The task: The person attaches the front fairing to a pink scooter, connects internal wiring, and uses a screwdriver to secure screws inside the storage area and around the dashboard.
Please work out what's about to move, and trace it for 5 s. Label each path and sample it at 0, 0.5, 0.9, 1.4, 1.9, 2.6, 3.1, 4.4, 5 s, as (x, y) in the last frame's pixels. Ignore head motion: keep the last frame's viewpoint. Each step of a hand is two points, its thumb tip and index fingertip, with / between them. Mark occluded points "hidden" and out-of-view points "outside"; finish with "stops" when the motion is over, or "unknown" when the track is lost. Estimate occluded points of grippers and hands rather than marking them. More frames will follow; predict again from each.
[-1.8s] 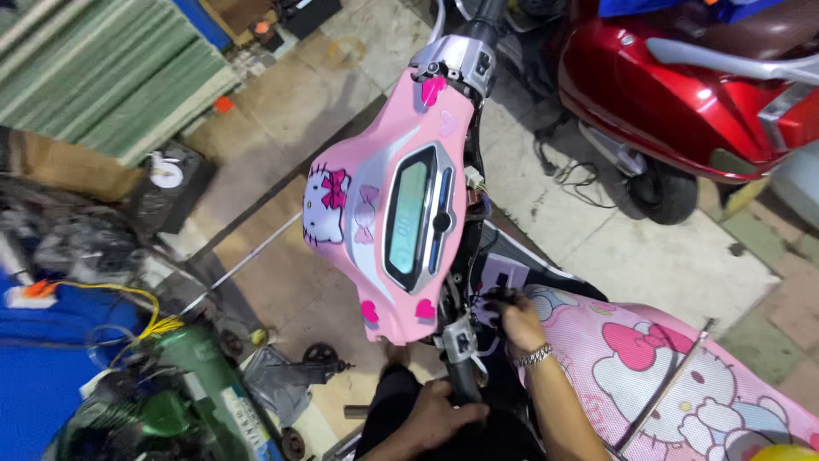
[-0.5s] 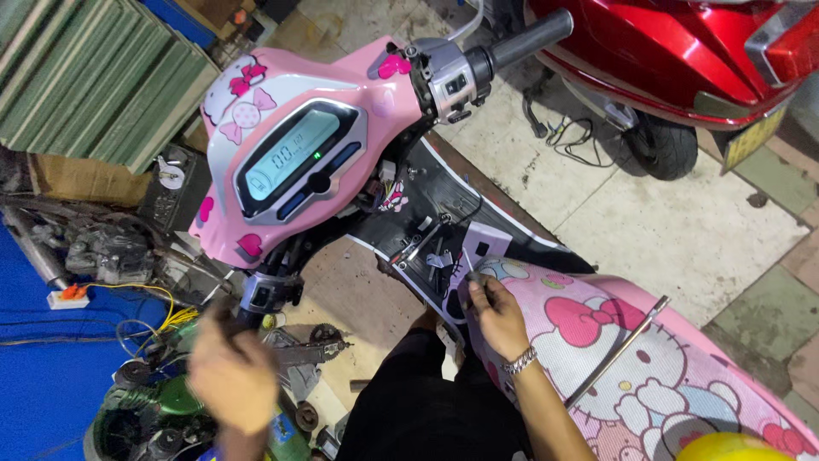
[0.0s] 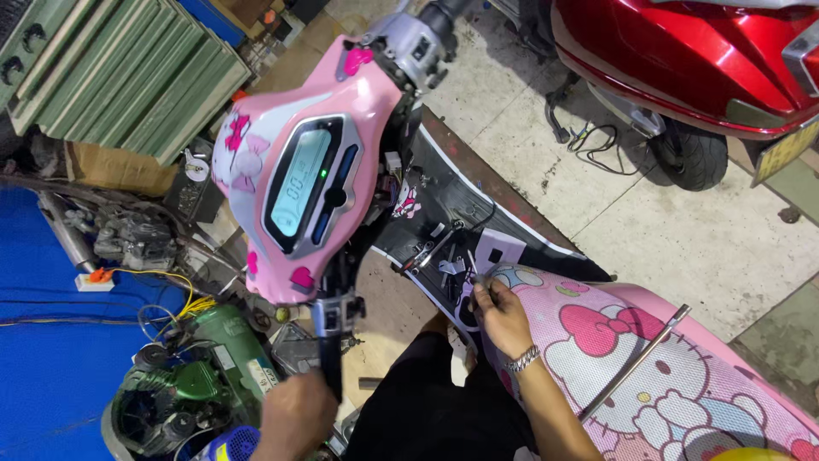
pink scooter handlebar with dashboard: (307, 182) (294, 206) stops
black-handled screwdriver: (484, 282) (512, 274) (505, 256) (483, 232) (434, 178) (408, 160) (405, 155) (418, 145) (413, 147)
left hand: (323, 387)/(315, 390) (463, 290)/(468, 277) (473, 199)/(478, 189) (466, 185)/(465, 174) (423, 204)/(422, 198) (413, 220)/(419, 211) (414, 217)/(421, 209) (404, 166)/(415, 165) (398, 162)/(413, 155)
right hand: (476, 286)/(470, 291) (505, 281)/(499, 272) (504, 266)/(507, 244) (494, 242)/(478, 239) (431, 184)/(441, 187) (405, 160)/(420, 155) (403, 154)/(414, 157) (419, 151)/(431, 135) (423, 149)/(428, 145)

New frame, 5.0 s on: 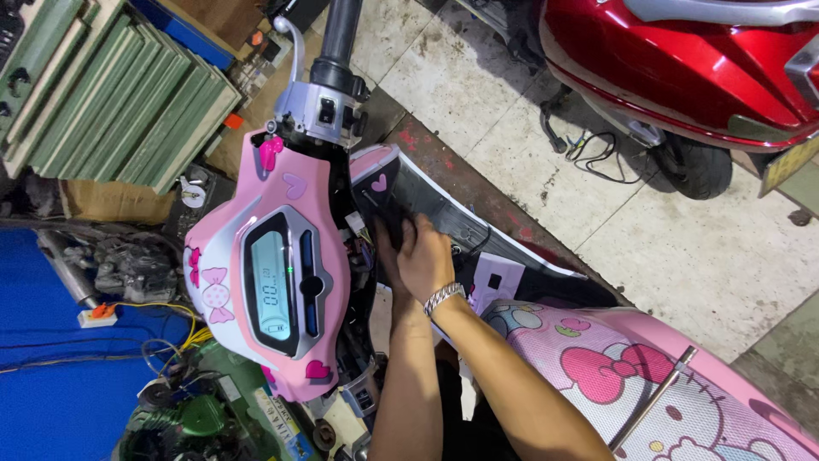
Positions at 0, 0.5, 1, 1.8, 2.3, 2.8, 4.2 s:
black-handled screwdriver: (394, 223) (401, 230) (403, 229) (415, 226) (400, 221) hidden hidden
left hand: (384, 224)/(400, 214) (385, 221)/(400, 210) (391, 221)/(403, 206) (400, 222)/(408, 205) (392, 228)/(404, 214) (398, 220)/(416, 223) (232, 439)/(260, 429)
right hand: (405, 225)/(410, 218) (413, 215)/(415, 226) (414, 212)/(421, 230) (412, 221)/(428, 219) (398, 220)/(412, 224) (392, 221)/(403, 214) (372, 320)/(379, 306)

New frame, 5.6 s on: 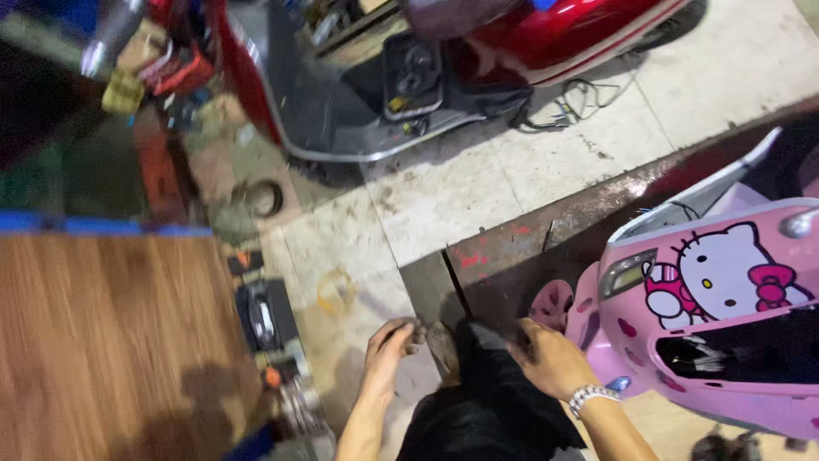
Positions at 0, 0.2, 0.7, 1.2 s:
black-handled screwdriver: (514, 338) (492, 297) (549, 138) (684, 119)
left hand: (405, 329)/(413, 324) (398, 242)/(405, 243) (549, 50)/(551, 62) (793, 64)/(776, 79)
right hand: (508, 349)/(518, 327) (482, 299)/(497, 285) (541, 134)/(549, 137) (687, 101)/(681, 130)

